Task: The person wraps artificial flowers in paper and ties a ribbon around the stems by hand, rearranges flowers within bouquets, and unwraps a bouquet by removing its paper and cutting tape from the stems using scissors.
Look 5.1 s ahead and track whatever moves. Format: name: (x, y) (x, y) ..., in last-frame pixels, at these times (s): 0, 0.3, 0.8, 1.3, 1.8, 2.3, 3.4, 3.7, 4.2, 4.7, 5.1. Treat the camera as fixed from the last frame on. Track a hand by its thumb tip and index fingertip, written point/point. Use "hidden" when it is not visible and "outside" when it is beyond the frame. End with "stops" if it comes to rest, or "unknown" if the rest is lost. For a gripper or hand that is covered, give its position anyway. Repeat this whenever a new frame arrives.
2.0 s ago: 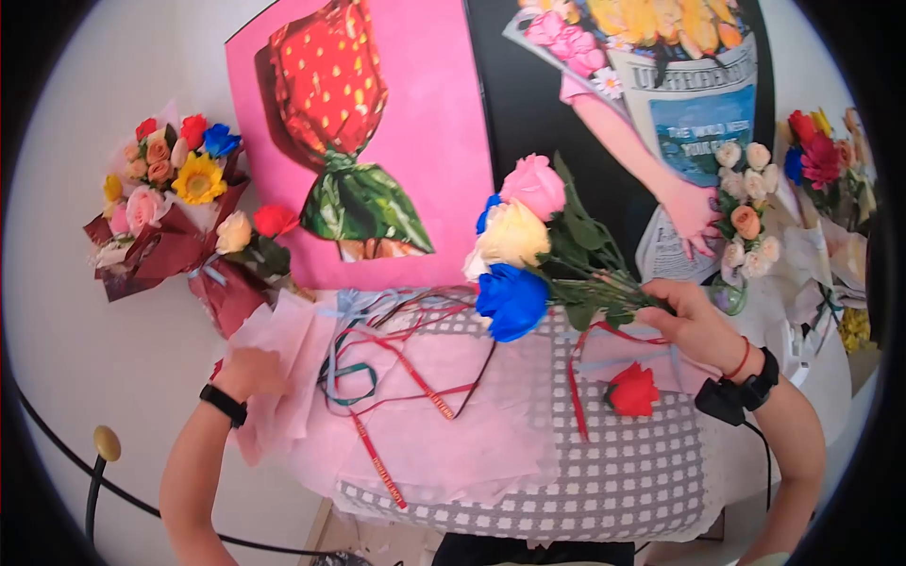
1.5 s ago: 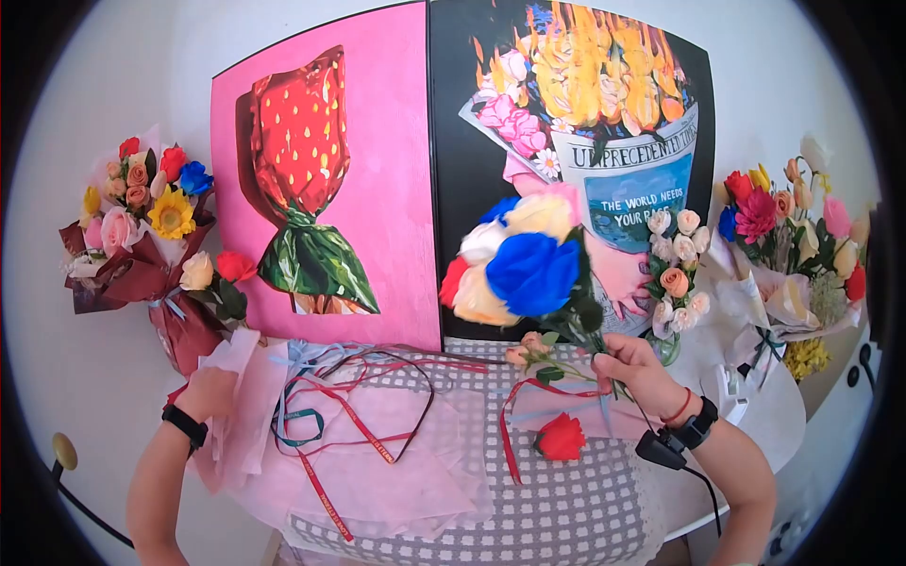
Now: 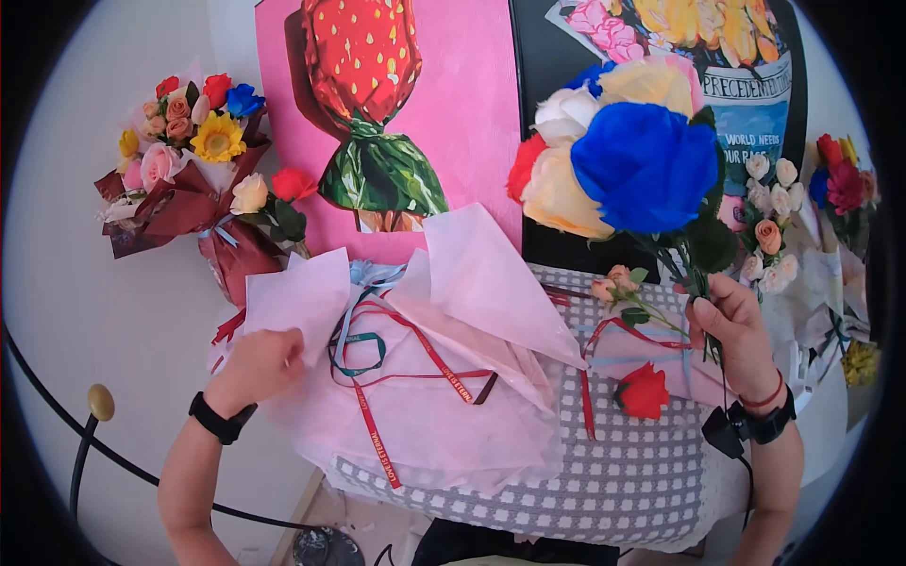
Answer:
bunch of multicolored artificial roses: (637, 177) (626, 116) (609, 103) (543, 197) (498, 247) (558, 182) (434, 161) (454, 144) (554, 197) (557, 197) (597, 178)
folded pink wrapping paper sheet: (488, 290) (488, 290) (488, 290) (525, 299) (491, 328) (506, 303) (436, 292) (443, 282) (528, 308) (521, 312) (551, 291)
pink wrapping paper sheet: (297, 311) (352, 271) (396, 280) (389, 299) (389, 299) (389, 299) (322, 338) (407, 362) (485, 394) stops
pink wrapping paper sheet: hidden (278, 339) (278, 339) (278, 339) (278, 339) (278, 339) (278, 339) (278, 339) (278, 339) (278, 339) (280, 261)
left hand: (299, 363)/(291, 354) (355, 290)/(348, 302) (484, 385)/(523, 346) (534, 377)/(552, 357) (514, 378)/(517, 367) (555, 414)/(555, 403) (360, 394)/(359, 384) (451, 426)/(451, 415) (357, 415)/(364, 382) (261, 414)/(268, 404) (192, 265)/(190, 262)
right hand: (696, 302)/(683, 297) (684, 259)/(661, 246) (677, 261)/(654, 245) (609, 296)/(598, 298) (566, 330)/(570, 334) (637, 324)/(622, 311) (531, 287)/(513, 269) (551, 287)/(534, 273) (631, 319)/(617, 306) (630, 324)/(615, 305) (663, 310)/(650, 298)

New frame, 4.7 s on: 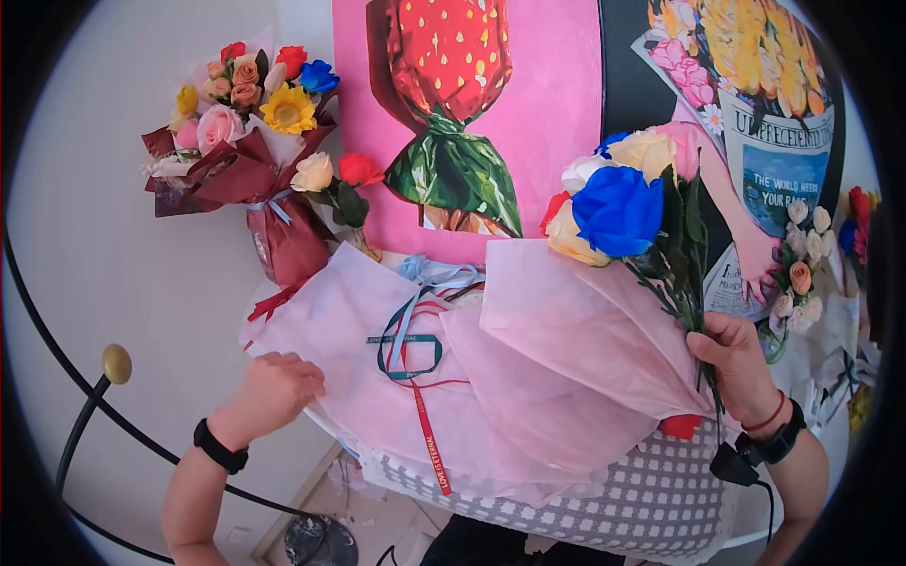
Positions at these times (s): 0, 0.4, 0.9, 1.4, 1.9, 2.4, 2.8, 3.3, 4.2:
bunch of multicolored artificial roses: (644, 219) (679, 208) (739, 180) (781, 180) (638, 252) (549, 333) (553, 282) (509, 351) (518, 342)
folded pink wrapping paper sheet: (587, 323) (617, 306) (661, 273) (690, 258) (576, 369) (537, 414) (553, 401) (559, 388) (550, 392)
pink wrapping paper sheet: (323, 325) (355, 241) (482, 234) (596, 392) (573, 466) (556, 476) stops
left hand: (305, 400)/(315, 390) (261, 233)/(259, 229) (282, 196)/(299, 155) (491, 480)/(541, 467) (520, 494)/(559, 471) (517, 536)/(514, 494) (475, 464)/(497, 444) (472, 468)/(491, 450) (466, 469)/(487, 442)
right hand: (690, 341)/(679, 323) (717, 332)/(708, 320) (761, 317)/(750, 298) (788, 319)/(780, 299) (693, 385)/(681, 371) (625, 422)/(613, 414) (615, 396)/(606, 391) (590, 425)/(585, 409) (613, 378)/(611, 372)

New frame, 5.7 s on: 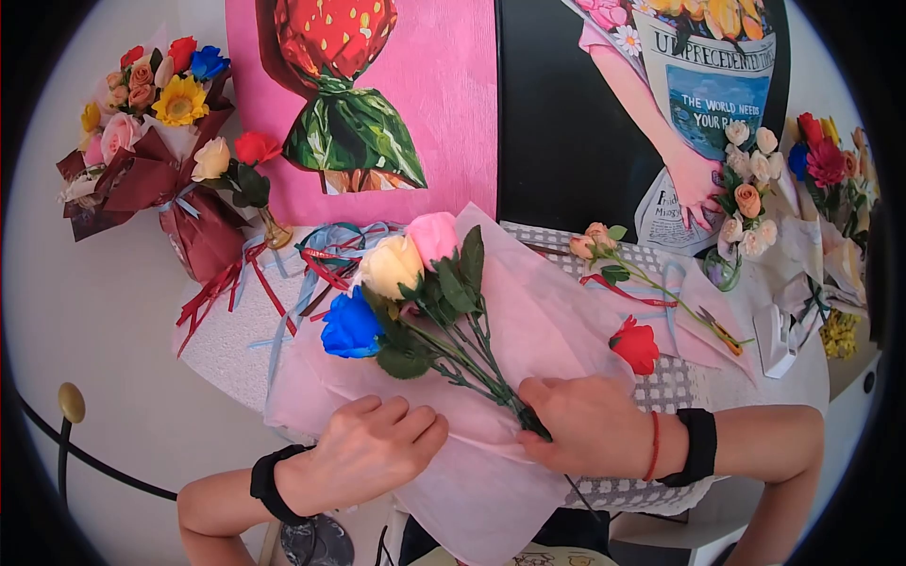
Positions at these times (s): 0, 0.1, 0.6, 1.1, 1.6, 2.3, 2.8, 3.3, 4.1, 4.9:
folded pink wrapping paper sheet: (474, 354) (474, 354) (478, 350) (477, 354) (492, 357) (492, 357) (498, 351) (494, 356) (487, 355) (489, 338)
pink wrapping paper sheet: (481, 446) (481, 446) (481, 446) (478, 413) (493, 418) (506, 407) (515, 395) (514, 393) (506, 412) (505, 424)
left hand: (407, 447)/(430, 426) (406, 447)/(430, 425) (380, 483)/(392, 463) (392, 449)/(401, 443) (423, 466)/(425, 446) (479, 463)/(545, 416) (484, 449)/(529, 419) (459, 453)/(513, 422) (408, 529)/(456, 478) (482, 408)/(487, 400)
right hand: (527, 436)/(543, 407) (527, 440)/(545, 410) (581, 342)/(594, 305) (578, 314)/(588, 317) (601, 362)/(608, 333) (592, 364)/(601, 331) (595, 361)/(605, 350) (589, 361)/(586, 348) (582, 372)/(589, 339) (529, 392)/(526, 395)

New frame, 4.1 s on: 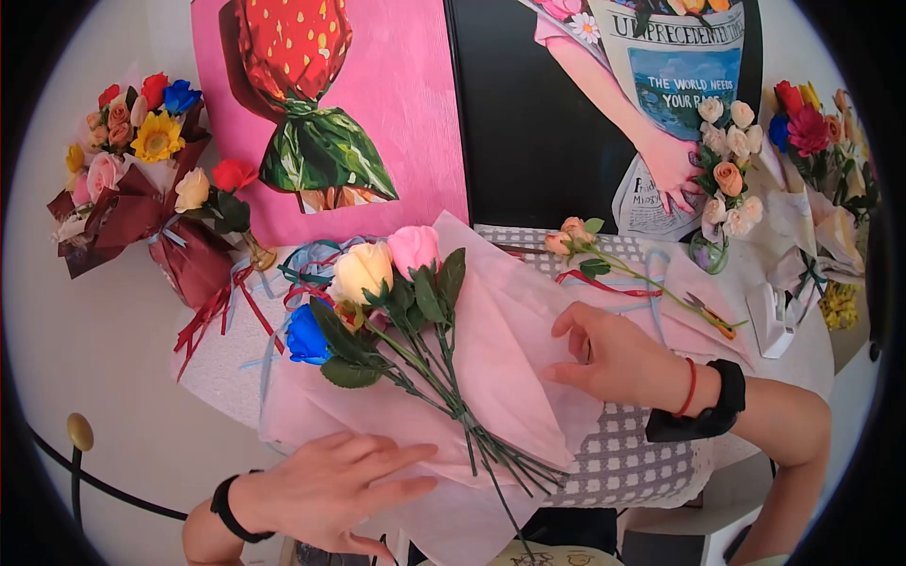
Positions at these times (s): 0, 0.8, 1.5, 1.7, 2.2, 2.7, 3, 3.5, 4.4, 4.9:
folded pink wrapping paper sheet: (460, 361) (459, 344) (462, 345) (459, 342) (466, 339) (469, 344) (465, 337) (466, 348) (462, 355) (462, 360)
pink wrapping paper sheet: (474, 417) (467, 425) (490, 419) (490, 423) (496, 418) (504, 416) (492, 415) (478, 418) (463, 413) (462, 414)
left hand: (392, 534)/(432, 483) (455, 414)/(459, 406) (493, 416)/(483, 406) (491, 407)/(480, 401) (499, 406)/(495, 393) (527, 435)/(512, 432) (526, 406)/(499, 403) (470, 482)/(486, 450) (456, 458)/(468, 436) (460, 464)/(494, 427)
right hand: (557, 372)/(564, 337) (496, 397)/(496, 399) (518, 389)/(519, 391) (525, 385)/(532, 381) (542, 365)/(558, 363) (542, 366)/(554, 366) (526, 401)/(538, 393) (526, 415)/(530, 405) (503, 450)/(502, 441) (540, 394)/(551, 358)

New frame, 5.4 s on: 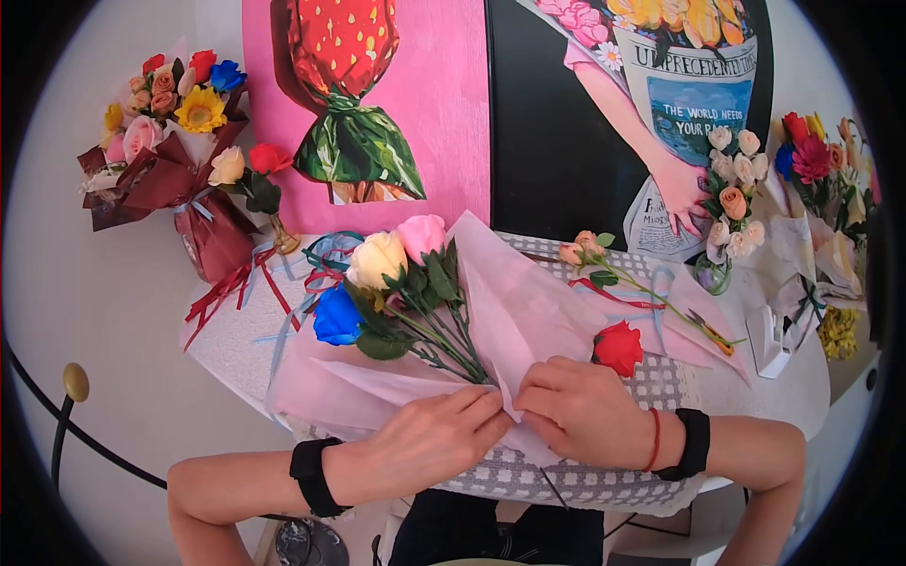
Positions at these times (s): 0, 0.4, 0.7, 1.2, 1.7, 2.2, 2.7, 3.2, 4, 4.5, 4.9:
bunch of multicolored artificial roses: (406, 300) (406, 300) (403, 296) (399, 288) (427, 103) (508, 61) (529, 120) (522, 112) (512, 96) (520, 70) (530, 64)
folded pink wrapping paper sheet: (474, 342) (473, 343) (473, 342) (469, 340) (500, 221) (512, 127) (507, 58) (509, 54) (514, 144) (529, 134) (535, 131)
pink wrapping paper sheet: (474, 385) (474, 385) (479, 381) (478, 374) (506, 282) (515, 177) (507, 66) (509, 62) (513, 192) (528, 187) (532, 184)
left hand: (471, 445)/(506, 412) (463, 439)/(493, 410) (464, 439)/(492, 409) (455, 440)/(488, 407) (438, 375)/(424, 347) (527, 208)/(517, 200) (504, 214)/(506, 188) (526, 231)/(505, 225) (533, 235)/(525, 209) (540, 240)/(541, 223) (534, 233)/(540, 222)
right hand: (537, 416)/(531, 411) (528, 428)/(526, 421) (526, 404)/(529, 388) (501, 421)/(483, 404) (539, 341)/(515, 305) (503, 224)/(501, 213) (518, 235)/(550, 232) (584, 184)/(592, 141) (544, 226)/(543, 174) (530, 207)/(548, 206) (535, 212)/(556, 201)

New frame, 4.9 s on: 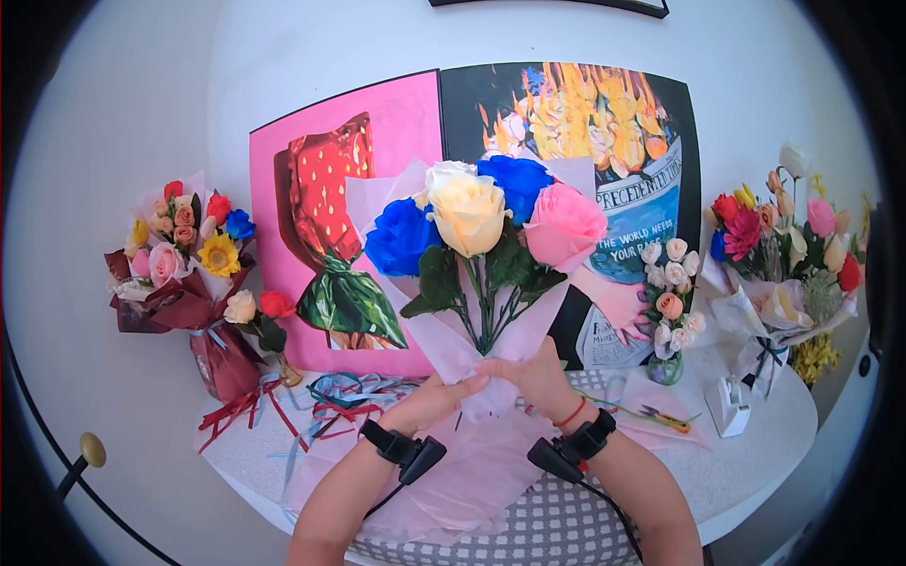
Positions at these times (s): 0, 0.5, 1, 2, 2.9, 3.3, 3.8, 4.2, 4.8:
bunch of multicolored artificial roses: (478, 243) (506, 221) (522, 215) (570, 204) (532, 207) (532, 213) (525, 211) (515, 205) (501, 206)
folded pink wrapping paper sheet: (481, 304) (504, 291) (516, 285) (548, 273) (525, 286) (524, 287) (517, 289) (513, 292) (502, 293)
pink wrapping paper sheet: (481, 344) (500, 332) (512, 323) (537, 308) (521, 320) (520, 321) (515, 323) (510, 326) (502, 328)
left hand: (484, 379)/(492, 367) (472, 361)/(487, 363) (490, 379)/(493, 380) (496, 375)/(481, 378) (497, 364)/(494, 367) (500, 364)/(487, 349) (476, 359)/(486, 348) (484, 371)/(509, 368) (486, 376)/(506, 378)
right hand: (481, 366)/(498, 356) (496, 347)/(513, 346) (508, 342)/(519, 330) (535, 316)/(545, 312) (522, 331)/(528, 323) (523, 331)/(528, 325) (518, 339)/(523, 319) (513, 342)/(519, 332) (506, 346)/(510, 336)

